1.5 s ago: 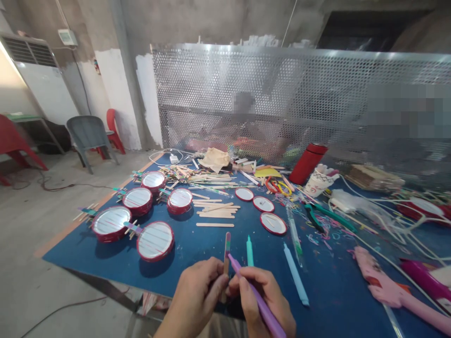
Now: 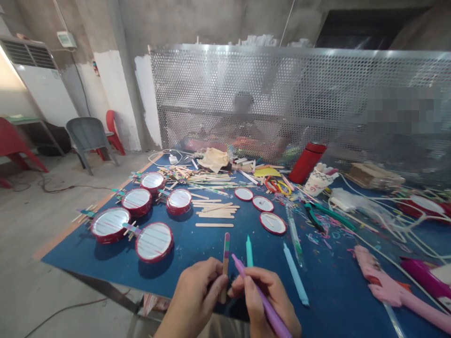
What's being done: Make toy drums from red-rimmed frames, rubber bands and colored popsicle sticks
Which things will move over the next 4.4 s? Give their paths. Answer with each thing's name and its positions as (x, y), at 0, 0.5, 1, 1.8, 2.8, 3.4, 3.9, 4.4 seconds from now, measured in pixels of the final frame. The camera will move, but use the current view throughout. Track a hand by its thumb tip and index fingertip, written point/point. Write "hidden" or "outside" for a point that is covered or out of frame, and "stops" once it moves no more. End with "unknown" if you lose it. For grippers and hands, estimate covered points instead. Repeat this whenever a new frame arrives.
purple marker: (261, 298) (260, 298) (260, 299) (263, 298) (255, 299) (253, 299) (254, 301) (253, 305)
popsicle stick with colored stripes: (225, 265) (225, 265) (225, 265) (223, 264) (218, 259) (219, 261) stops
left hand: (223, 273)/(223, 290) (224, 274)/(223, 291) (223, 273)/(222, 291) (223, 272)/(222, 288) (220, 264)/(223, 275) (221, 265)/(223, 276) (221, 270)/(223, 277) (222, 270)/(224, 276)
right hand: (247, 273)/(241, 273) (247, 275)/(241, 277) (246, 275)/(240, 277) (249, 276)/(246, 273) (244, 284)/(239, 279) (241, 283)/(239, 279) stops

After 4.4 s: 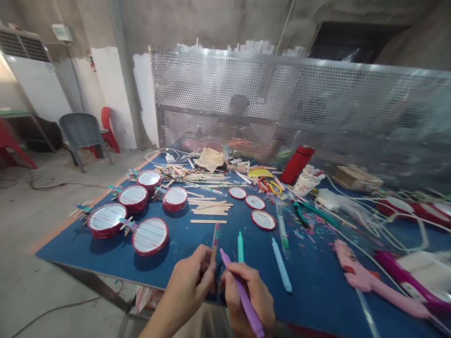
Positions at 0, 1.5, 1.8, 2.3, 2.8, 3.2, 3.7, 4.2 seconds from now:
purple marker: (241, 292) (282, 259) (282, 259) (282, 259) (287, 252) (298, 259) (264, 280) (241, 286)
left hand: (214, 261)/(216, 267) (210, 257)/(211, 269) (212, 257)/(213, 269) (212, 255)/(214, 267) (211, 257)/(211, 271) (212, 259)/(212, 274) (215, 263)/(216, 277) (216, 263)/(217, 278)
right hand: (228, 272)/(226, 267) (232, 272)/(226, 268) (230, 271)/(223, 267) (240, 270)/(233, 267) (286, 249)/(288, 245) (294, 252)/(290, 242) (248, 270)/(247, 259) (226, 263)/(228, 262)

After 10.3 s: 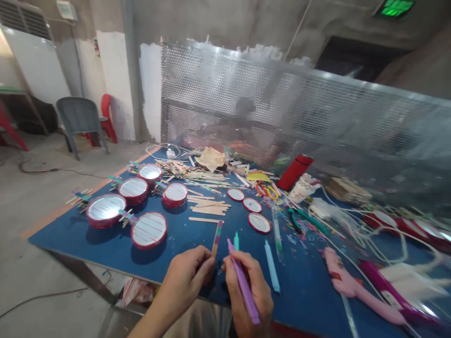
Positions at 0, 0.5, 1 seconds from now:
purple marker: (242, 280) (276, 252) (267, 230)
popsicle stick with colored stripes: (214, 248) (214, 242) (212, 239)
left hand: (212, 257)/(209, 273) (213, 254)/(214, 256) (211, 249)/(211, 254)
right hand: (232, 262)/(230, 255) (301, 263)/(284, 238) (375, 298)/(358, 280)

